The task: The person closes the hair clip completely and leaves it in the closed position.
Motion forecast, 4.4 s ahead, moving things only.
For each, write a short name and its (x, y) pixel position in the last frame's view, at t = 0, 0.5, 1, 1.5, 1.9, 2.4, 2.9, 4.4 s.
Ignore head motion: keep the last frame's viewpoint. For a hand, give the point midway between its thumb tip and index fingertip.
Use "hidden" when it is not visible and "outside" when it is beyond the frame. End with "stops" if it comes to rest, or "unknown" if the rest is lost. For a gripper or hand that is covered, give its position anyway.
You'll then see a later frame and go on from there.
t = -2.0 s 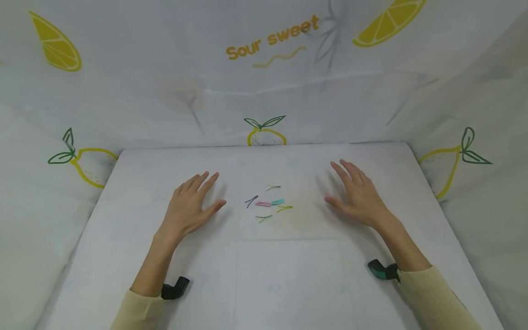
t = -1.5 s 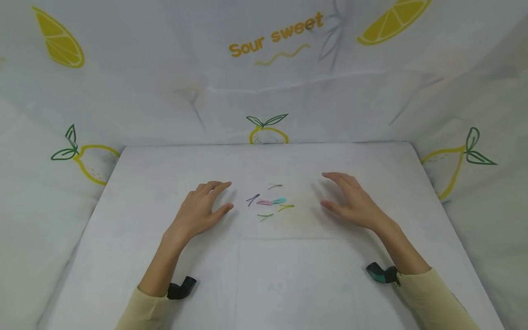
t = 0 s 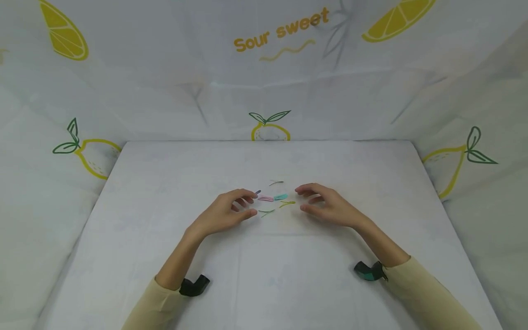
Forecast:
left hand: (262, 207) (265, 205) (273, 207) (280, 208) (284, 207) (288, 207) stops

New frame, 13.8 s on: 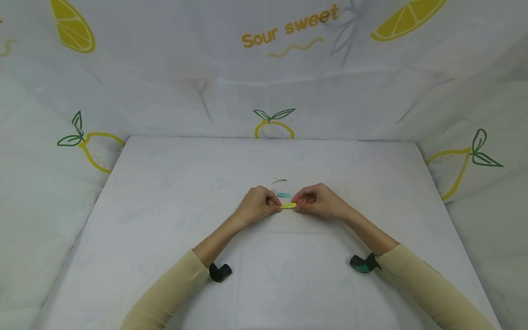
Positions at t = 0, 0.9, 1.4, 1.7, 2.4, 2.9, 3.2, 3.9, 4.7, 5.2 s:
left hand: (287, 210) (287, 210) (288, 210) (288, 210) (283, 204) (279, 195) (277, 189) (275, 182) stops
right hand: (302, 207) (302, 207) (301, 208) (301, 207) (301, 203) (300, 197) (300, 192) (296, 183) (293, 180) (292, 181)

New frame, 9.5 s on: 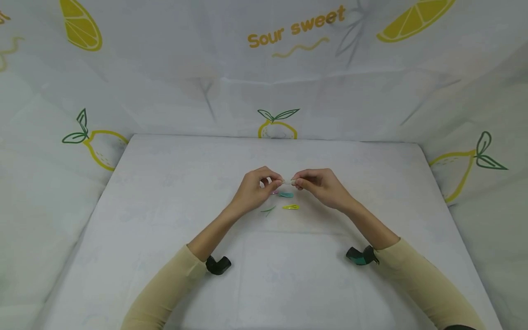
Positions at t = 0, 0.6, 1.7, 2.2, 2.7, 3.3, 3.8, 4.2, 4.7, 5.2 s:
white snap hair clip: (287, 182) (288, 182) (290, 181) (291, 181) (292, 182) (292, 186) (291, 190) (291, 191) (291, 194) (291, 198)
left hand: (289, 184) (289, 184) (289, 184) (289, 184) (289, 186) (290, 190) (289, 192) (289, 194) (288, 197) (288, 200)
right hand: (301, 183) (301, 183) (302, 181) (303, 182) (304, 184) (306, 188) (304, 192) (305, 193) (304, 196) (304, 200)

